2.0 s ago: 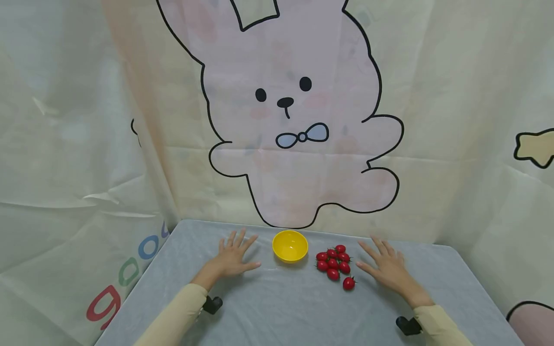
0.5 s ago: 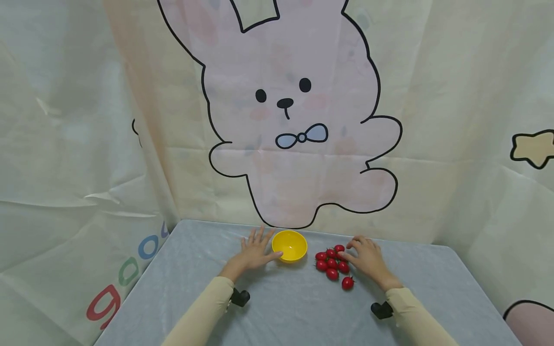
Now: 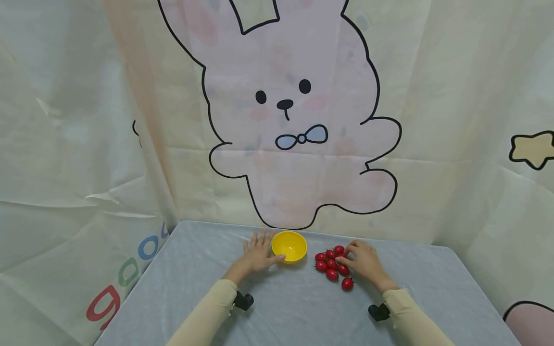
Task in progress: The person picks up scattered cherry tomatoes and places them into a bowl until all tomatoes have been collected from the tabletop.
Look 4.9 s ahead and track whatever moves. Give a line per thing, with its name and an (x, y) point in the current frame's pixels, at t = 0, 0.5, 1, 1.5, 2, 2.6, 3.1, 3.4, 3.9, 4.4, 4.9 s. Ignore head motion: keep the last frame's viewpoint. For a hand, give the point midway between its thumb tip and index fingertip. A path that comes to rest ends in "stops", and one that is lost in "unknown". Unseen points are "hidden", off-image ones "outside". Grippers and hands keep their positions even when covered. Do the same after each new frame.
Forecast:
red cherry tomato: (344, 258) (343, 257) (343, 257) (347, 252) (343, 246) (332, 241) (325, 241) (322, 242) (319, 241) (314, 238) (301, 237)
right hand: (346, 261) (347, 263) (346, 263) (349, 256) (346, 250) (336, 246) (328, 245) (326, 246) (322, 245) (316, 242) (303, 240)

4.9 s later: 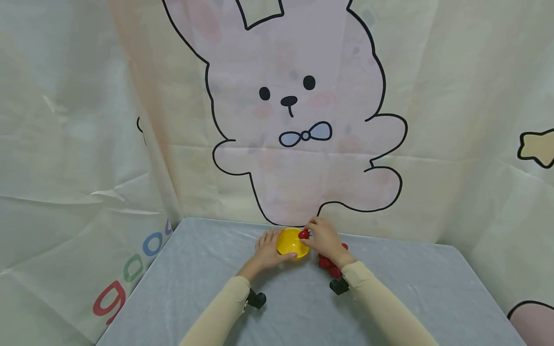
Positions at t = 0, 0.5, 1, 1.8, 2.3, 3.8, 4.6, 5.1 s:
red cherry tomato: (304, 235) (297, 239) (294, 240) (292, 245) stops
right hand: (306, 238) (299, 241) (296, 243) (296, 244) (303, 241) (349, 242) (350, 246) (348, 249)

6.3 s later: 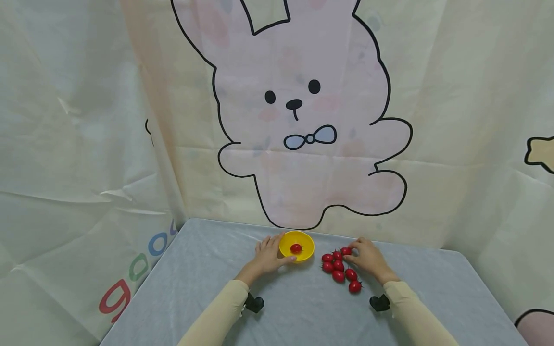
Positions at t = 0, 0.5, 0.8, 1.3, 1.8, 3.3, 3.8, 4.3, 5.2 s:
red cherry tomato: (346, 251) (347, 251) (345, 250) (348, 248) (344, 244) (325, 238) (320, 237) (313, 236) (304, 242)
right hand: (351, 257) (351, 256) (350, 256) (351, 253) (349, 250) (330, 243) (323, 242) (315, 241) (307, 247)

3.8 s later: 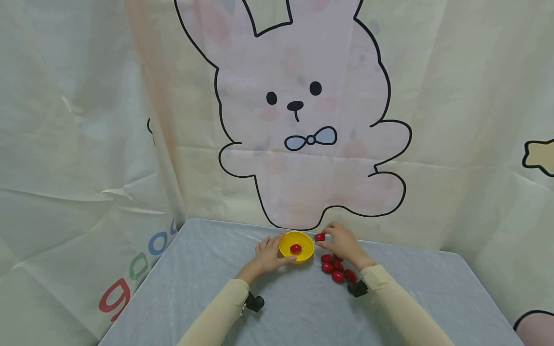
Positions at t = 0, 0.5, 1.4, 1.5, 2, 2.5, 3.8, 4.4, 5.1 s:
red cherry tomato: (319, 237) (312, 237) (304, 242) (303, 243) (302, 245) (300, 255) stops
right hand: (323, 242) (315, 241) (307, 248) (306, 249) (305, 250) (305, 252) (322, 241) (337, 246) (343, 254)

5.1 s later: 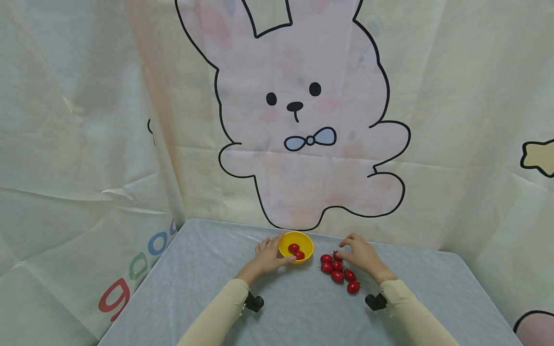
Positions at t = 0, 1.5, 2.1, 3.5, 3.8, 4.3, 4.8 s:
red cherry tomato: (338, 257) (338, 254) (337, 247) (316, 236) (311, 238) (307, 238) (304, 240)
right hand: (343, 254) (343, 259) (341, 251) (319, 241) (314, 242) (309, 243) (307, 244)

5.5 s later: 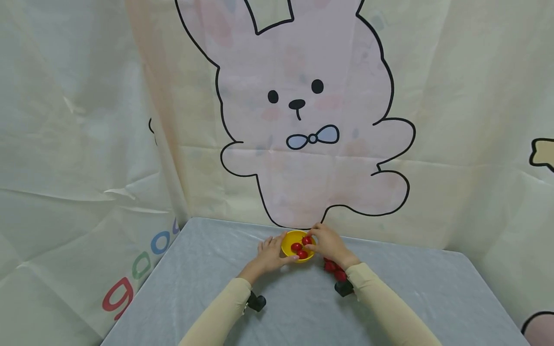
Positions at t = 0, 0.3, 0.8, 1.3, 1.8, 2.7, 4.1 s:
right hand: (309, 245) (309, 245) (311, 244) (323, 242) (332, 250) (334, 262) (334, 263)

